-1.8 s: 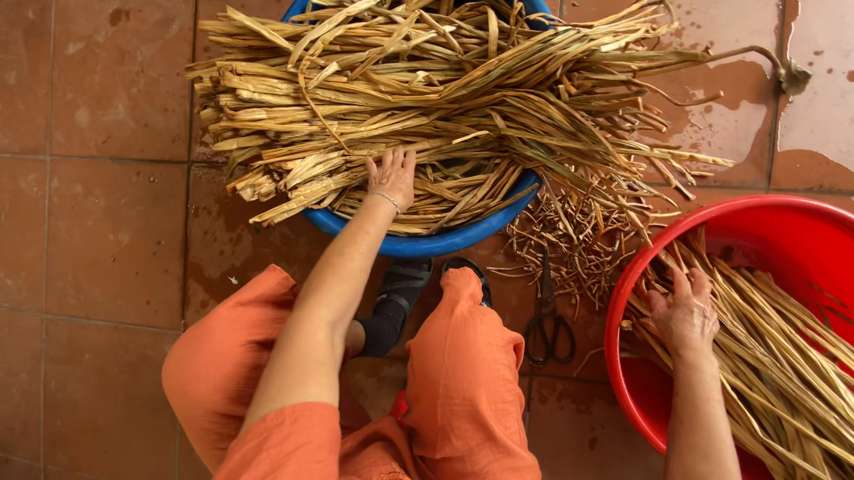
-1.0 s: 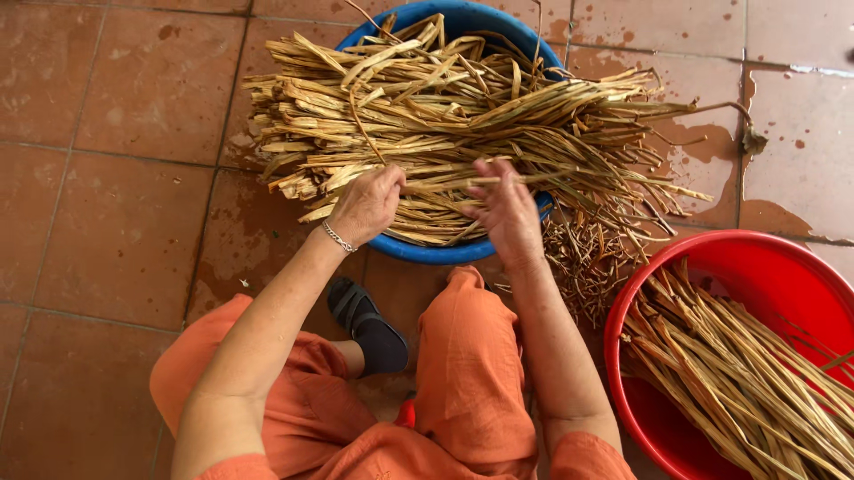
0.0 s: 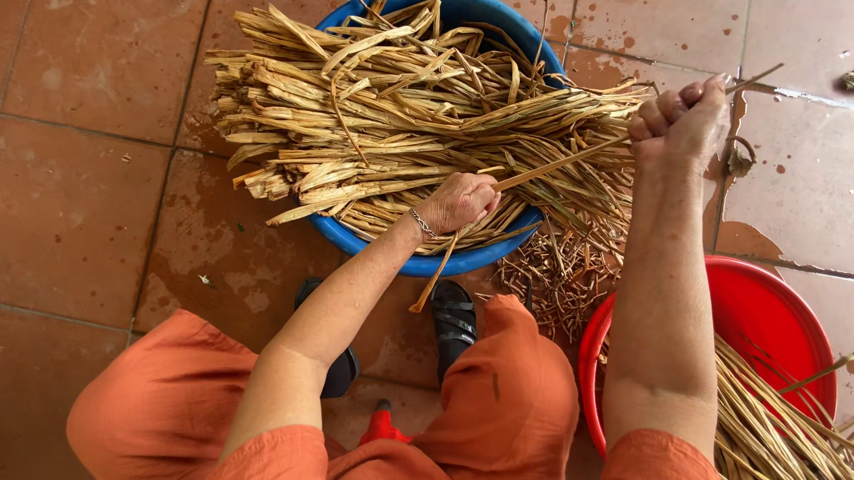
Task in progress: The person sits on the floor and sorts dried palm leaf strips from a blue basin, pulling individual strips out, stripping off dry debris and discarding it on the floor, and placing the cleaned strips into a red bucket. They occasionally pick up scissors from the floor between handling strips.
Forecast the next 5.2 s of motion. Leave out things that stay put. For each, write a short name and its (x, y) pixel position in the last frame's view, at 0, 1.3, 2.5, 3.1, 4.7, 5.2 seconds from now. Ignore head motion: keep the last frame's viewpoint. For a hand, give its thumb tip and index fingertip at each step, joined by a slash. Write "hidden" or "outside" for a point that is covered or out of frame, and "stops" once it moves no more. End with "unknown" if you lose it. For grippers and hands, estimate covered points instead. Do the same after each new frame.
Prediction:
small bunch of dried palm leaf strips: (560, 163) (520, 234) (585, 195) (542, 203) (613, 211) (594, 214)
left hand: (486, 193)/(477, 213) (423, 196)/(426, 193) (437, 213)/(442, 208) (546, 199)/(555, 199) (425, 220)/(419, 229) (392, 230)/(394, 231)
right hand: (730, 81)/(699, 100) (551, 186)/(530, 192) (667, 169)/(642, 148) (625, 166)/(598, 150) unknown

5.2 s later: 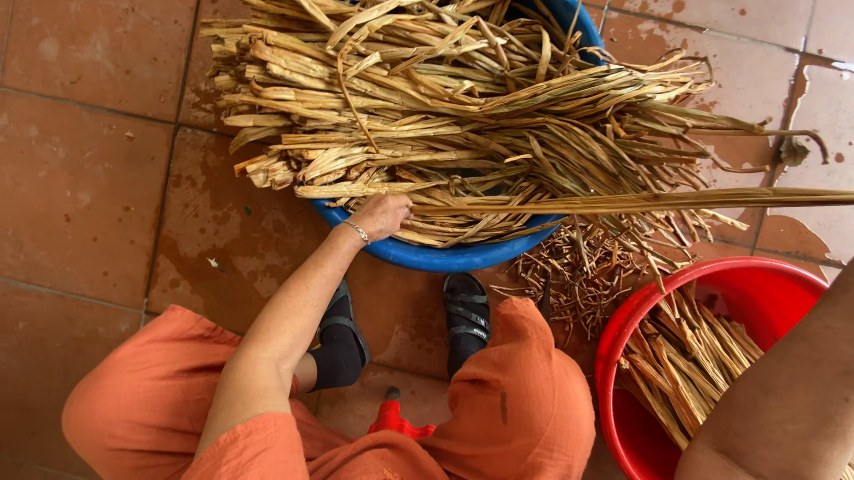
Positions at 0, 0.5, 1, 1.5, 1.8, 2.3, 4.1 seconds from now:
small bunch of dried palm leaf strips: (627, 203) (629, 205) (603, 225) (520, 178) (568, 181) (595, 208) (619, 195)
left hand: (409, 214)/(411, 214) (406, 199)/(404, 193) (442, 158)/(442, 156) (412, 207)/(404, 210) (405, 205)/(404, 194) (609, 148)/(606, 143) (422, 218)/(421, 215)

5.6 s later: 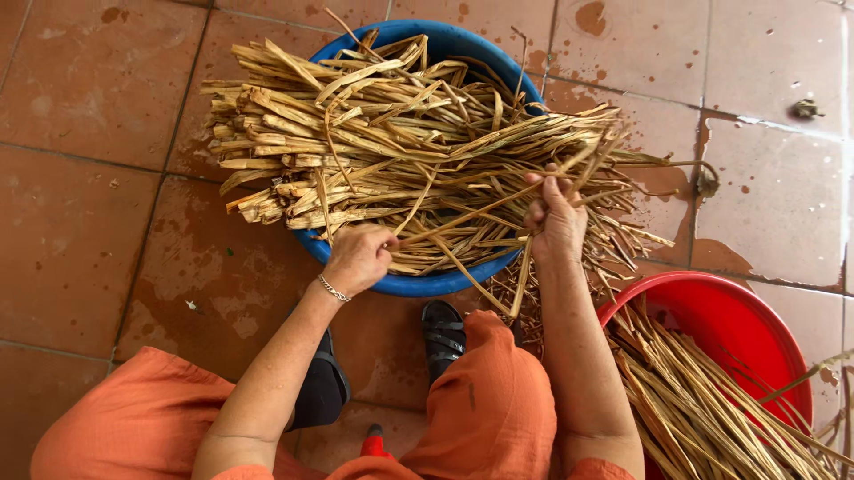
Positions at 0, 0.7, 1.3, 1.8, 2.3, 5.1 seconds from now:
small bunch of dried palm leaf strips: (507, 207) (545, 204) (581, 196) (589, 225) (624, 230) (599, 182)
left hand: (385, 245)/(396, 247) (529, 194)/(540, 188) (466, 216)/(462, 233) (408, 227)/(403, 240) (439, 207)/(443, 213) (490, 204)/(491, 201)
right hand: (553, 176)/(550, 168) (570, 168)/(568, 173) (734, 141)/(721, 146) (835, 184)/(824, 187) (851, 178)/(827, 164) (806, 172)/(748, 167)

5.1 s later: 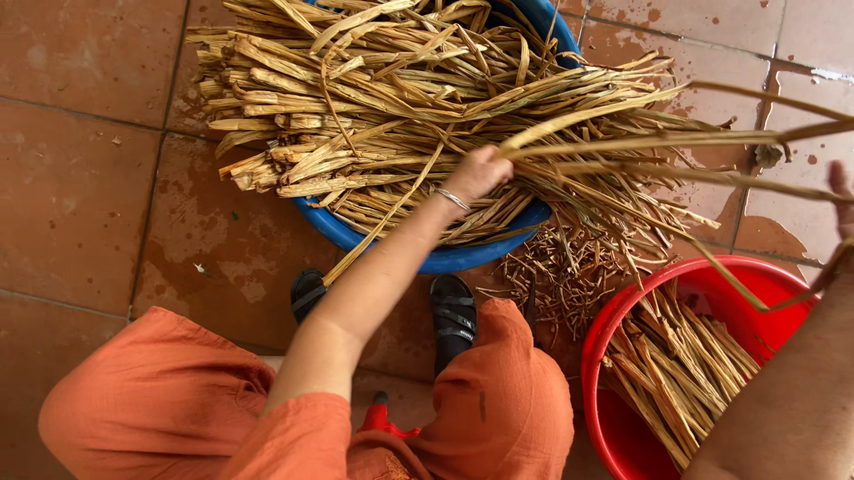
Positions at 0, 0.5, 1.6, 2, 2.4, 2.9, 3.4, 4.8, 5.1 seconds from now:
small bunch of dried palm leaf strips: (640, 149) (509, 160) (500, 151) (505, 167) (451, 192) (320, 131) (507, 119) (463, 93) (387, 138)
left hand: (511, 172)/(512, 168) (373, 238)/(360, 219) (398, 254)/(400, 260) (392, 298)/(385, 311) (276, 336)/(252, 344) (9, 238)/(17, 239) (402, 201)/(406, 194) (337, 226)/(314, 226) (134, 222)/(130, 220)
right hand: outside/(836, 135) (606, 142)/(612, 155) (392, 212)/(382, 229) (476, 166)/(469, 178) (509, 136)/(507, 141) (545, 122)/(530, 132) (524, 129)/(563, 112) (421, 139)/(407, 156) (484, 81)/(473, 90)

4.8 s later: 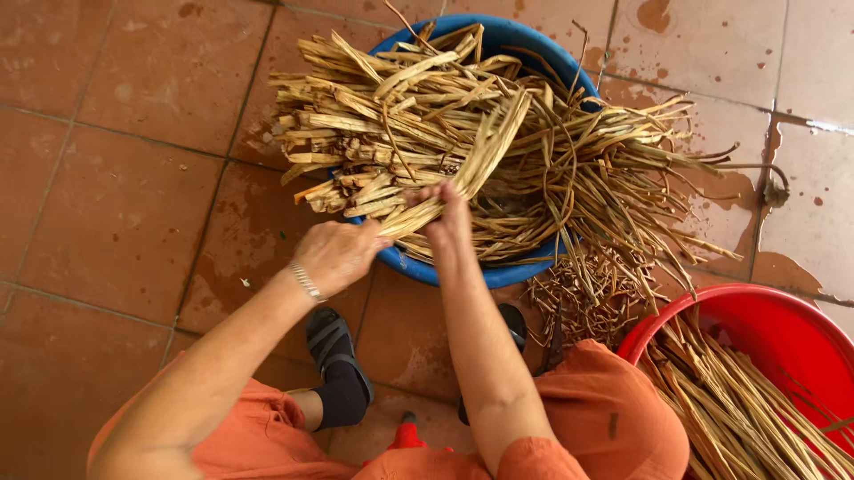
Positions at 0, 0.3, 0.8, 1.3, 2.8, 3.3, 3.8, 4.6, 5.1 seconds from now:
black scissors: (555, 347) (555, 347) (555, 347) (555, 347) (579, 382) (604, 274) (578, 365) (605, 360) (540, 340)
small bunch of dried palm leaf strips: (500, 133) (435, 167) (475, 133) (548, 187) (525, 179) (540, 201) (540, 232) (515, 219) (540, 197)
left hand: (388, 241)/(366, 242) (222, 228)/(216, 227) (289, 197)/(281, 169) (545, 207)/(542, 171) (504, 173)/(512, 177) (507, 196)/(511, 197) (487, 221)/(498, 229) (475, 222)/(483, 210) (484, 220)/(497, 201)
right hand: (457, 173)/(445, 187) (516, 125)/(507, 132) (661, 48)/(625, 59) (669, 154)/(608, 145) (568, 403)/(580, 377) (595, 300)/(607, 259) (598, 395)/(564, 340) (610, 386)/(580, 341) (549, 371)/(533, 313)

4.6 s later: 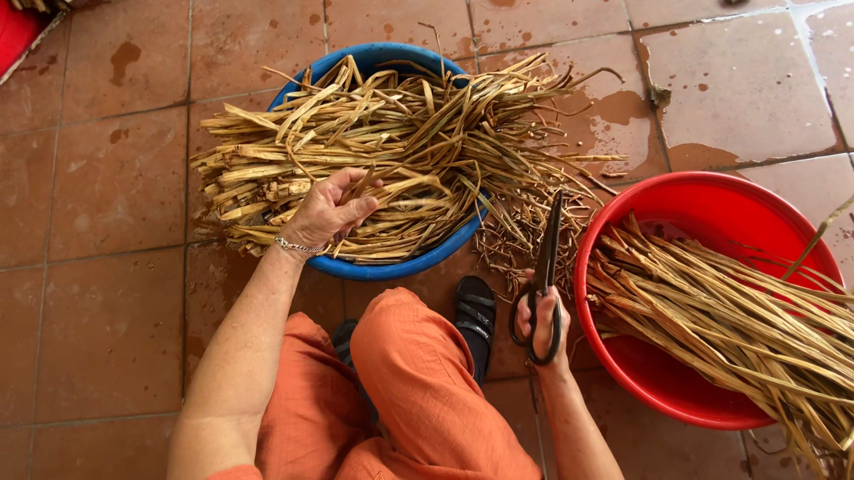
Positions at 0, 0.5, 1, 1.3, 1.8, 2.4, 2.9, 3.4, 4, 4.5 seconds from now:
black scissors: (543, 277) (475, 279) (481, 274) (516, 289) (545, 285) (540, 304) (525, 322) (533, 329) stops
small bunch of dried palm leaf strips: (407, 184) (419, 159) (424, 166) (443, 182) (441, 213) (431, 185) (443, 161) (506, 180) (758, 302) (802, 375)
left hand: (372, 197)/(381, 188) (381, 194)/(391, 176) (392, 202)/(401, 182) (394, 212)/(408, 193) (381, 223)/(395, 207) (386, 212)/(391, 191) (393, 218)/(413, 191) (453, 222)/(462, 173) (359, 206)/(355, 177) (365, 217)/(367, 197)
right hand: (551, 296)/(524, 273) (490, 301)/(472, 263) (482, 300)/(480, 262) (514, 308)/(505, 279) (572, 304)/(525, 271) (528, 304)/(537, 295) (515, 343)/(536, 325) (399, 255)/(405, 233) (842, 326)/(822, 322) outside

